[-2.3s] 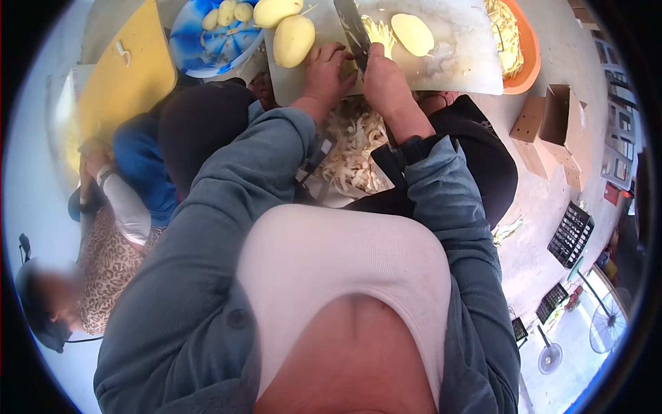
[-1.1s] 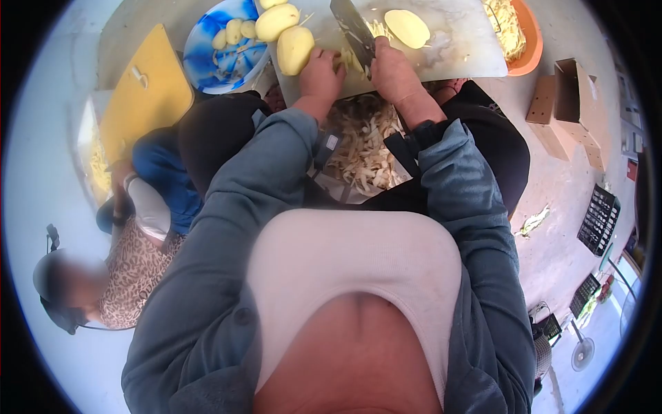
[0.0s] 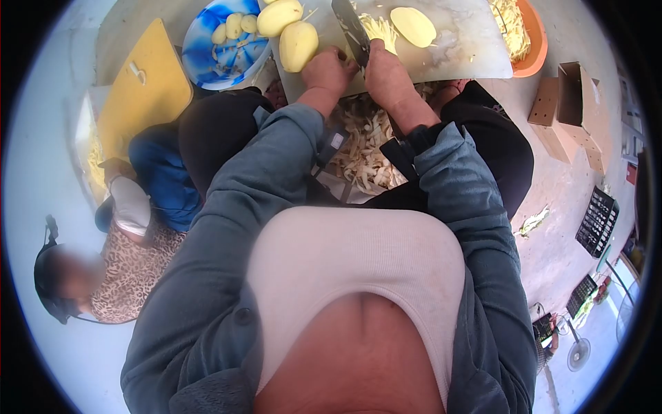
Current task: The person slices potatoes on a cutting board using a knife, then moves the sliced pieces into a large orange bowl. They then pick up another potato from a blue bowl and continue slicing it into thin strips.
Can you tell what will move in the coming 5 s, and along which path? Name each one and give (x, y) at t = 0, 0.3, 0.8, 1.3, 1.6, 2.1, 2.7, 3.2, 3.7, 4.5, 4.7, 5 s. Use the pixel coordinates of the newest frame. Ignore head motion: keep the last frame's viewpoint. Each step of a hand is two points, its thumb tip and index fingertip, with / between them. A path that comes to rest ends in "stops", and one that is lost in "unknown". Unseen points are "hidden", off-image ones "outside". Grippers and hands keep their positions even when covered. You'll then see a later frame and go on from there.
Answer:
steel cleaver with wooden handle: (352, 28) (350, 28) (346, 29) (345, 26) (347, 28) (345, 26) (354, 27) (344, 31) (340, 31) stops
left hand: (354, 63)/(341, 57) (353, 66)/(341, 60) (352, 61)/(339, 57) (351, 59)/(341, 58) (350, 62)/(340, 60) (350, 61)/(340, 60) (346, 60)/(341, 51) (347, 62)/(340, 40) (345, 60)/(341, 59) stops

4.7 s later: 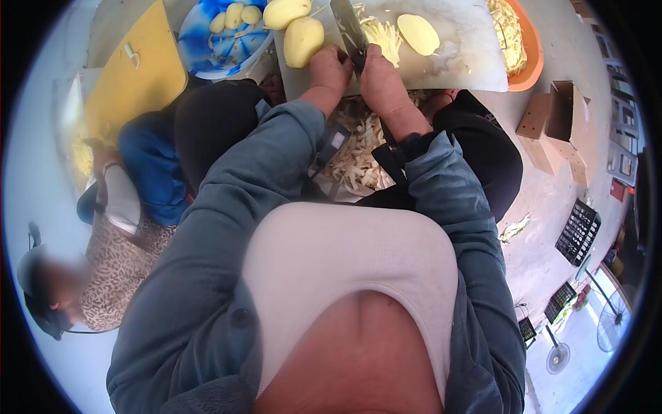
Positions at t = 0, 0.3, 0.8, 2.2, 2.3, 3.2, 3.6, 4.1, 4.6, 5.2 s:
steel cleaver with wooden handle: (350, 29) (347, 27) (367, 26) (353, 37) (350, 37) (351, 28) (353, 28) (352, 20) outside outside
left hand: (349, 59)/(344, 59) (348, 59)/(344, 57) (345, 64)/(347, 56) (345, 77)/(338, 72) (345, 74)/(338, 68) (346, 71)/(341, 66) (348, 70)/(342, 67) (349, 67)/(343, 66) (369, 40)/(363, 36) (407, 4)/(406, 10)
right hand: (370, 71)/(371, 59) (362, 66)/(365, 55) (382, 55)/(388, 44) (374, 75)/(377, 64) (373, 76)/(375, 66) (368, 72)/(371, 58) (368, 73)/(371, 61) (361, 66)/(370, 54) (444, 42)/(442, 24) (443, 33)/(444, 22)

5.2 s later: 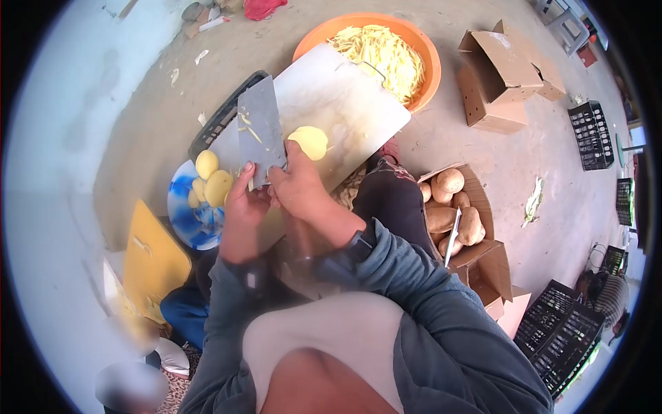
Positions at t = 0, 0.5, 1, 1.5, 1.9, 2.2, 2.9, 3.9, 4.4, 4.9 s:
steel cleaver with wooden handle: (262, 129) (265, 121) (337, 102) (327, 109) (326, 115) (279, 148) (266, 188) (281, 153) (275, 163) (277, 166)
stack of potato slices: (309, 142) (309, 142) (309, 142) (312, 149) (303, 144) (220, 158) (215, 172) (283, 186) stops
pile of thin potato strips: (282, 182) (282, 182) (282, 182) (282, 182) (282, 182) (282, 182) (272, 176) (289, 150) (282, 157) (286, 156)
left hand: (248, 165)/(258, 160) (251, 168)/(247, 160) (301, 159)/(291, 130) (320, 147)/(315, 124) (308, 148)/(298, 132) (215, 151)/(216, 146) (203, 164)/(207, 159) (286, 191)/(283, 177) (297, 197)/(266, 175) (295, 192)/(273, 175)
right hand: (274, 170)/(276, 154) (279, 161)/(283, 134) (348, 128)/(348, 118) (341, 133)/(338, 118) (336, 137)/(334, 124) (303, 183)/(299, 162) (303, 210)/(293, 198) (311, 173)/(307, 165) (308, 184)/(304, 174) (311, 189)/(307, 179)

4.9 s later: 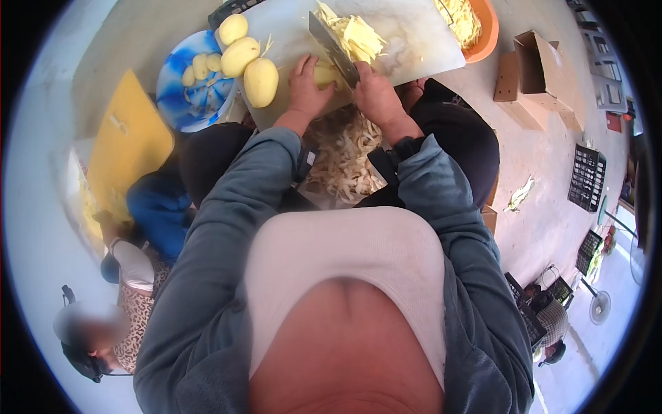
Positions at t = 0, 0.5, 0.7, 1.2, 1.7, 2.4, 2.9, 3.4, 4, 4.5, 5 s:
steel cleaver with wooden handle: (333, 48) (355, 39) (358, 38) (365, 37) (325, 47) (325, 54) (321, 49) (315, 57) (315, 52) (322, 39) (311, 49)
left hand: (333, 83)/(316, 57) (335, 71)/(329, 64) (333, 70)/(329, 62) (345, 73)/(338, 68) (327, 90)/(302, 63) (327, 90)/(309, 57) (330, 82)/(329, 69) (330, 84)/(327, 67) (330, 82)/(324, 67) (331, 82)/(328, 70) (325, 82)/(324, 67)
right hand: (363, 83)/(361, 72) (376, 64)/(377, 47) (376, 62)/(378, 44) (382, 59)/(382, 40) (360, 80)/(357, 64) (359, 92)/(356, 82) (353, 92)/(350, 81) (348, 100)/(347, 85) (349, 98)/(349, 86) (351, 87)/(350, 77) (345, 98)/(344, 85)

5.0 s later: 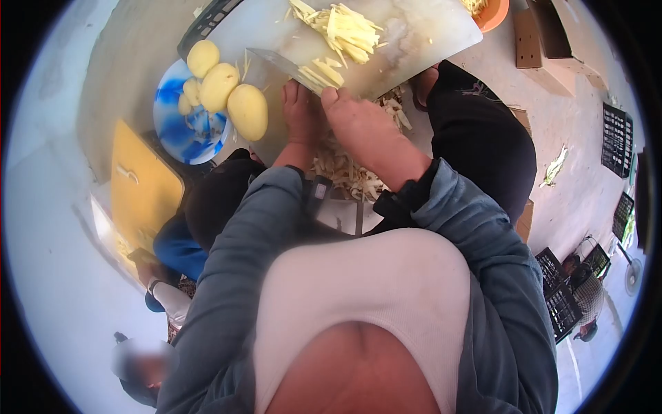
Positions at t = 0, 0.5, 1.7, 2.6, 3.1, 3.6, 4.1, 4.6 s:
stack of potato slices: (308, 91) (305, 84) (302, 83) (297, 80) (298, 80) (296, 80) (299, 82) (298, 85)
right hand: (343, 118)/(338, 103) (345, 116)/(340, 100) (350, 114)/(342, 101) (343, 103)/(337, 92) (347, 115)/(339, 102) (340, 101)/(334, 90) (346, 112)/(337, 98) (336, 103)/(328, 94)

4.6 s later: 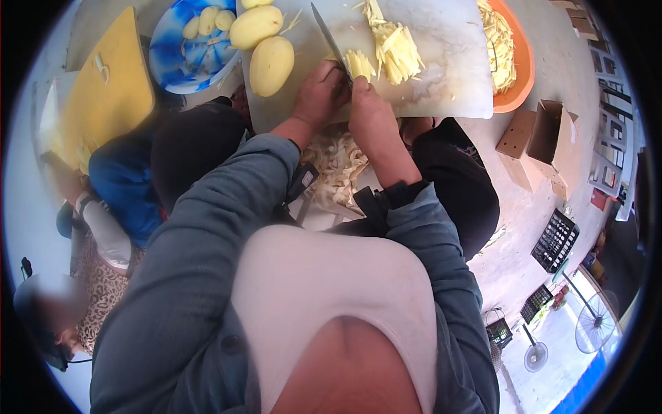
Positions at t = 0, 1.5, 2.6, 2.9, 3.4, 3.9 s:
steel cleaver with wooden handle: (331, 41) (336, 46) (332, 43) (346, 45) (341, 51) (340, 52)

